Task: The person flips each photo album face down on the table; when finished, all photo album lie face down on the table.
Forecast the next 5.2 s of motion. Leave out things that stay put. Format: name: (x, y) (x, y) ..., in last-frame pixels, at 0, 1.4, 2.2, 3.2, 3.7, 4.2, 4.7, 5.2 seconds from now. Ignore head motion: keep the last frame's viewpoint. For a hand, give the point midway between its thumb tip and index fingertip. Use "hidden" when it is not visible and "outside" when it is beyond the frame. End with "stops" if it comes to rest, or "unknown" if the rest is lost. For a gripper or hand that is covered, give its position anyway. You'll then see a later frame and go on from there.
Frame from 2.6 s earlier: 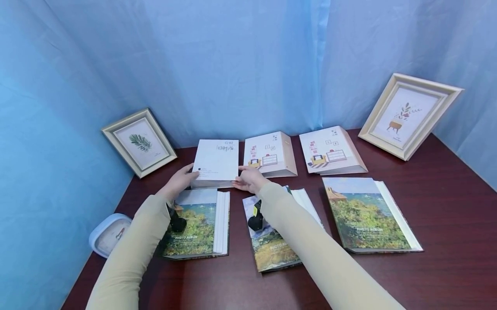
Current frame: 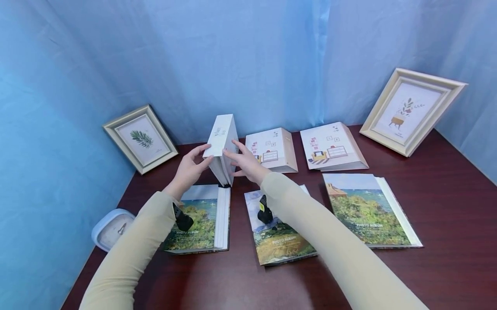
white photo album with black lettering: (223, 149) (225, 148) (220, 150) (211, 156) stops
left hand: (217, 151) (225, 149) (227, 160) (229, 167) (229, 164) (228, 160) (231, 166) (245, 183)
right hand: (233, 145) (237, 148) (236, 161) (241, 167) (240, 161) (250, 161) (280, 178) (303, 196)

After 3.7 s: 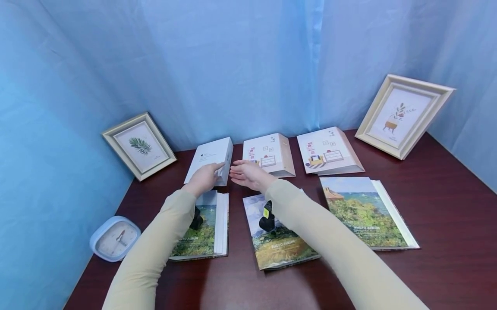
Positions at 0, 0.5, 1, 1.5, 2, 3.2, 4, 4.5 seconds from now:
wheat field and cypress photo album: (284, 229) (284, 229) (284, 229) (284, 229) (284, 228) (266, 223) (244, 218) (241, 216)
left hand: (227, 169) (226, 165) (230, 170) (244, 187) (254, 203) (250, 200) (234, 188) (231, 183)
right hand: (238, 165) (248, 165) (278, 181) (301, 199) (299, 213) (285, 218) (266, 219) (262, 217)

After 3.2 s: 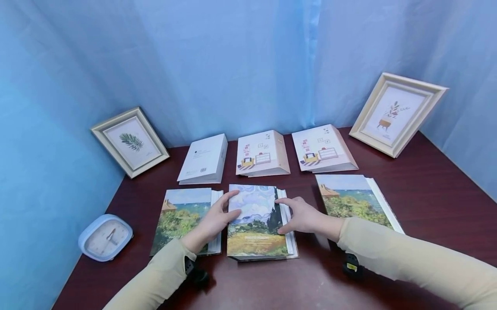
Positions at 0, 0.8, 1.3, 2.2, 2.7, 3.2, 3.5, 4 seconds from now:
wheat field and cypress photo album: (260, 221) (239, 216) (235, 214) (245, 210) (250, 210) (252, 212) (251, 212) (257, 211)
left hand: (245, 198) (229, 186) (226, 181) (242, 174) (255, 178) (259, 181) (259, 183) (255, 194)
right hand: (280, 216) (261, 217) (256, 215) (258, 198) (259, 191) (261, 193) (261, 194) (268, 195)

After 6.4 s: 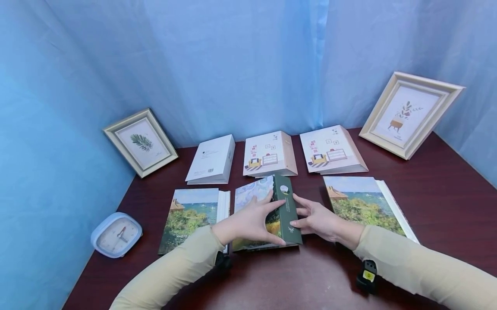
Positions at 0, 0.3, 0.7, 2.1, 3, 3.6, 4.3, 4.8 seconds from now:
left hand: (290, 219) (292, 224) (294, 224) (296, 211) (316, 190) (337, 196) (346, 202) (343, 202)
right hand: (295, 206) (296, 211) (298, 211) (319, 197) (378, 195) (383, 201) (383, 201) (379, 202)

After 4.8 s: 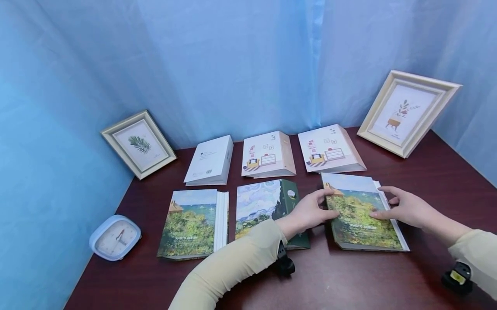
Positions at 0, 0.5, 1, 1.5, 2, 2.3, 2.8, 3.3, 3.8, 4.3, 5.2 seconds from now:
seaside cottage photo album: (363, 212) (351, 207) (339, 205) (328, 203) (322, 200) (320, 199) (329, 197) (345, 198) (352, 199) (350, 201) (354, 200)
left hand: (342, 201) (335, 194) (327, 190) (321, 187) (319, 188) (323, 188) (337, 192) (345, 199) (347, 198) (354, 211) (369, 212)
right hand: (377, 201) (365, 199) (354, 198) (342, 195) (337, 195) (334, 194) (344, 178) (355, 169) (362, 172) (367, 178) (378, 181)

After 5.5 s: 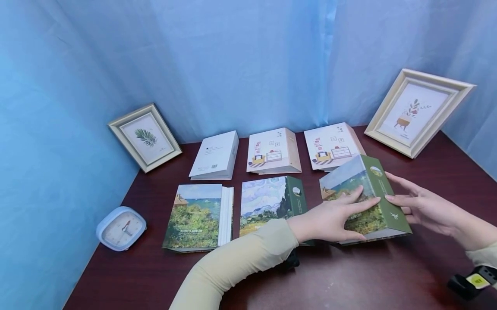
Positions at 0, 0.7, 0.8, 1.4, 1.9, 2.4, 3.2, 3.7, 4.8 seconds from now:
seaside cottage photo album: (363, 200) (360, 207) stops
left hand: (376, 218) (376, 230) (376, 231) (377, 235) (375, 235) (358, 229) (291, 206) (238, 196) (193, 206)
right hand: (389, 183) (389, 197) (389, 198) (391, 201) (390, 200) (373, 192) (321, 182) (283, 182) (236, 193)

